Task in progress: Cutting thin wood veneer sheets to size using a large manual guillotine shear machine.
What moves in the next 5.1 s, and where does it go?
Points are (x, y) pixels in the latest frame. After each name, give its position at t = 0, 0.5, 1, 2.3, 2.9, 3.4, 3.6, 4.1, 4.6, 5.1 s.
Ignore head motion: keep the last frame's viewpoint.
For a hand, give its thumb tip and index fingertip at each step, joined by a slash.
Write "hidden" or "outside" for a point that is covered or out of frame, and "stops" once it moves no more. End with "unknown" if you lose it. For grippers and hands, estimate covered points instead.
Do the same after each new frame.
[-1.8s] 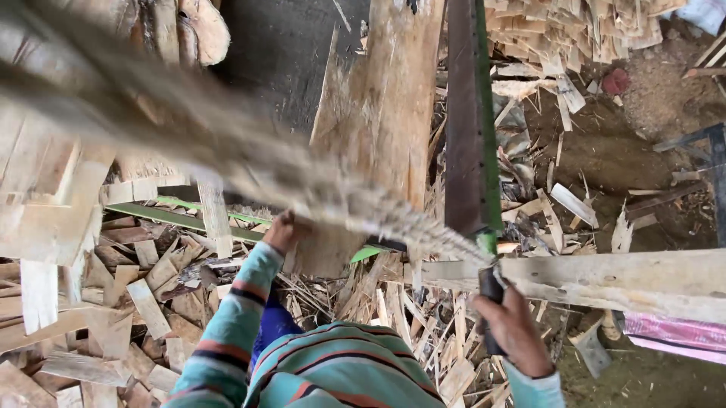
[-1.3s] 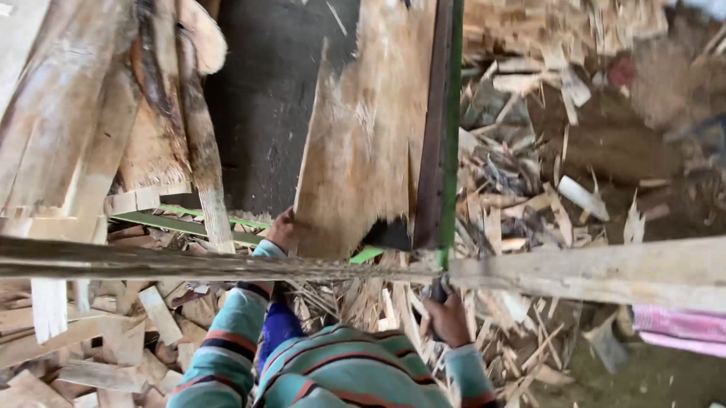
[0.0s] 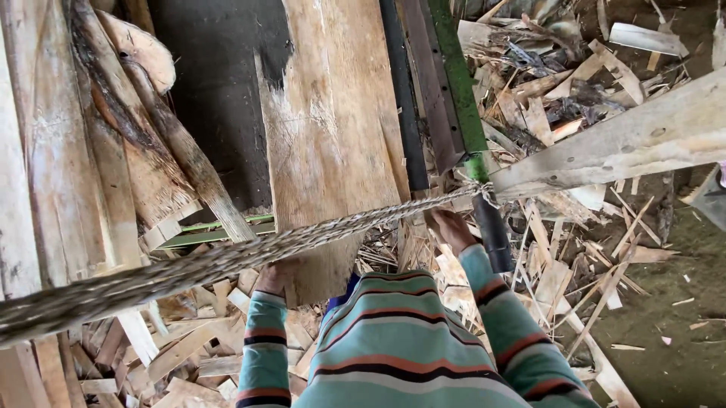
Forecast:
ragged-edged veneer sheet: (331, 130) (322, 124) (327, 142) (271, 160) (250, 170) (208, 167) (253, 164) (242, 156) (225, 136) (238, 134)
green guillotine blade arm with black handle: (446, 79) (446, 79) (446, 79) (446, 79) (446, 79) (446, 79) (413, 47) (417, 60) (422, 61) (436, 68)
left hand: (294, 262)/(297, 258) (288, 266)/(294, 259) (294, 280)/(300, 270) (274, 281)/(274, 268) (249, 285)/(236, 276) (190, 386)/(177, 367) (225, 302)/(228, 288) (262, 183)/(271, 181) (238, 168)/(234, 171) (257, 164)/(248, 168)
right hand: (436, 209)/(437, 212) (466, 285)/(474, 285) (420, 233)/(409, 228) (330, 237)/(330, 233) (394, 230)/(385, 229) (518, 177)/(480, 173) (515, 219)/(487, 201) (463, 213)/(465, 184) (459, 215)/(471, 201) (472, 221)/(481, 202)

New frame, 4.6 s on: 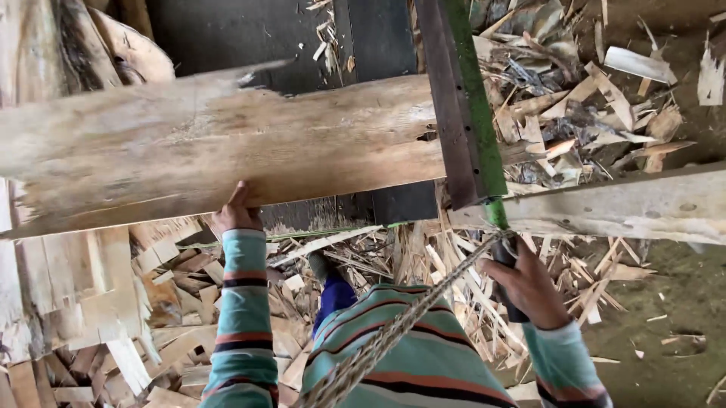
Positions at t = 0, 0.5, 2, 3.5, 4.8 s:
ragged-edged veneer sheet: (233, 150) (245, 146) (268, 125) (205, 143) (332, 149)
green guillotine blade arm with black handle: (463, 102) (475, 110) (514, 87) (447, 50) (464, 81)
left hand: (244, 186)/(239, 187) (262, 179)/(252, 182) (683, 288)/(695, 268) (250, 175)/(248, 171) (279, 275)/(278, 268)
right hand: (483, 265)/(496, 250) (494, 271)/(505, 251) (508, 279)/(517, 261) (490, 262)/(502, 261) (488, 256)/(495, 257)

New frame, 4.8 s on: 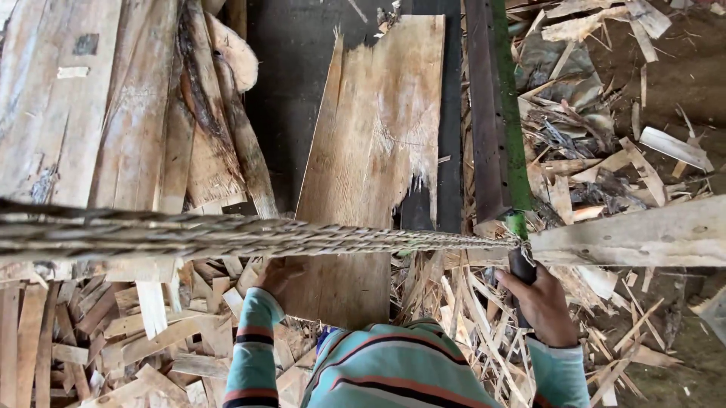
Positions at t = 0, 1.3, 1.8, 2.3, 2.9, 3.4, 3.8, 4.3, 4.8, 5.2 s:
ragged-edged veneer sheet: (369, 164) (394, 136) (404, 132) (394, 131) (404, 131) (403, 127) (397, 124) (394, 137) (401, 132) (367, 133)
green guillotine blade arm with black handle: (496, 113) (460, 82) (465, 93) (447, 99) (393, 97) (407, 88) (458, 115) (507, 78) (537, 92) (543, 88)
left hand: (303, 270)/(302, 264) (349, 225)/(351, 218) (364, 210)/(358, 204) (360, 215)/(358, 209) (364, 211)/(360, 208) (364, 215)/(360, 210) (359, 209)/(357, 206) (345, 220)/(349, 216) (357, 214)/(355, 206) (324, 196)/(321, 175)
right hand: (502, 274)/(509, 279) (503, 260)/(508, 257) (494, 272)/(506, 270) (490, 269)/(504, 259) (499, 280)/(495, 269) (502, 283)/(509, 257) (456, 276)/(467, 273) (504, 283)/(501, 273) (508, 275)/(511, 265) (505, 274)/(511, 260)

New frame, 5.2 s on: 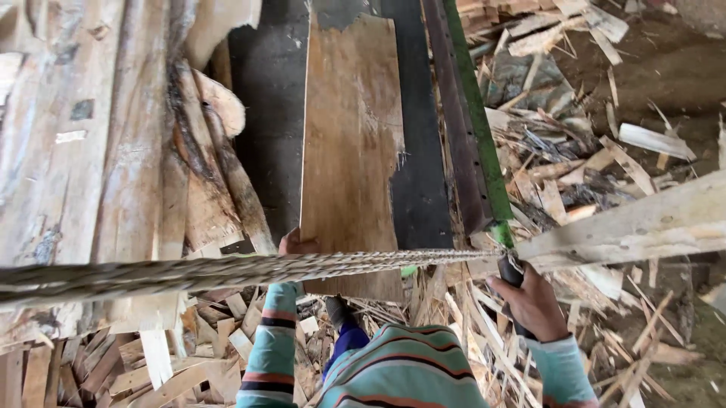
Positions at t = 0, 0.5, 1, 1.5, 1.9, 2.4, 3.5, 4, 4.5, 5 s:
ragged-edged veneer sheet: (349, 159) (281, 102) (313, 173) (289, 179) (254, 215) (241, 262) (245, 238) (291, 138) (244, 202) (259, 178)
green guillotine blade arm with black handle: (467, 119) (464, 111) (348, 140) (330, 132) (300, 153) (283, 169) (283, 169) (283, 169) (283, 169) (370, 100)
left hand: (314, 223)/(309, 203) (235, 221)/(234, 180) (329, 284)/(335, 284) (256, 266)/(258, 259) (222, 283)/(230, 269) (202, 299)/(206, 295) (242, 291)/(245, 283) (198, 177)/(202, 147) (294, 237)/(300, 246) (263, 212)/(267, 217)
right hand: (496, 283)/(500, 269) (505, 288)/(492, 276) (496, 287)/(508, 278) (500, 287)/(512, 280) (502, 269)/(504, 278) (470, 270)/(461, 274) (430, 311)/(423, 298) (374, 334)/(368, 318) (524, 301)/(514, 279) (511, 289)/(519, 285)

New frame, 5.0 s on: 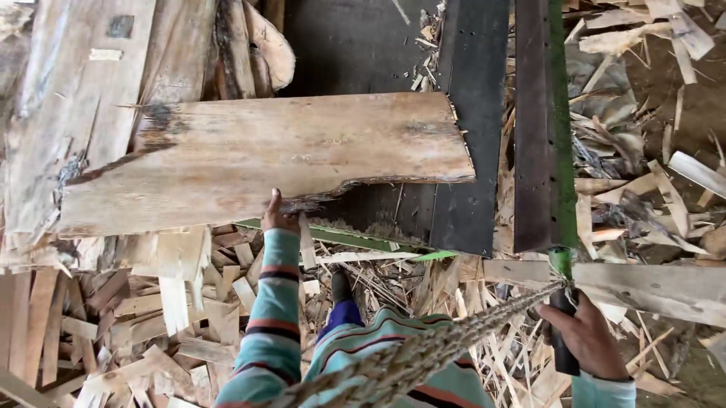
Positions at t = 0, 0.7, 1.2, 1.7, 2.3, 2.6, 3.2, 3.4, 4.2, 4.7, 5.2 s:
ragged-edged veneer sheet: (272, 153) (274, 133) (292, 167) (302, 173) (310, 151) (298, 154) (293, 157) (299, 161) (288, 173) (325, 236) (204, 176)
green guillotine blade arm with black handle: (542, 130) (590, 146) (568, 162) (629, 176) (548, 183) (512, 183) (485, 163) (520, 160) (526, 154) (286, 17) (286, 17)
left hand: (274, 190)/(277, 196) (291, 189)/(286, 189) (301, 198)/(296, 204) (305, 199)/(303, 204) (302, 194)/(302, 203) (310, 207)/(306, 195) (289, 201)/(295, 203) (293, 202)/(298, 202) (292, 210)/(294, 210) (288, 268)/(288, 265) (218, 237)/(218, 231)
right hand: (540, 307)/(547, 303) (524, 312)/(534, 292) (509, 303)/(527, 292) (559, 300)/(577, 287) (524, 294)/(542, 287) (523, 288)/(542, 280) (517, 286)/(534, 280) (534, 297)/(552, 295) (523, 310)/(530, 306) (488, 296)/(490, 285) unknown

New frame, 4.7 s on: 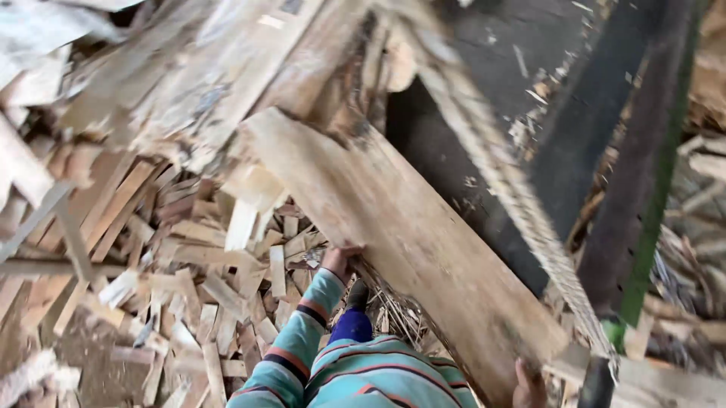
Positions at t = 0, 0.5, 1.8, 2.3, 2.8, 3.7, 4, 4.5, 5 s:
ragged-edged veneer sheet: (397, 238) (364, 136) hidden hidden hidden hidden hidden hidden hidden
wide veneer sheet with grey patches: (261, 51) (261, 51) (261, 51) (295, 62) (286, 54) (355, 72) (357, 79) (343, 94) (338, 97)
left hand: (359, 247)/(360, 244) (346, 188)/(345, 184) (264, 185)/(254, 169) (258, 168)/(257, 169) (225, 132)/(226, 130) (289, 195)/(273, 169) (315, 222)/(290, 185) (309, 249)/(314, 229) (297, 241)/(295, 211)

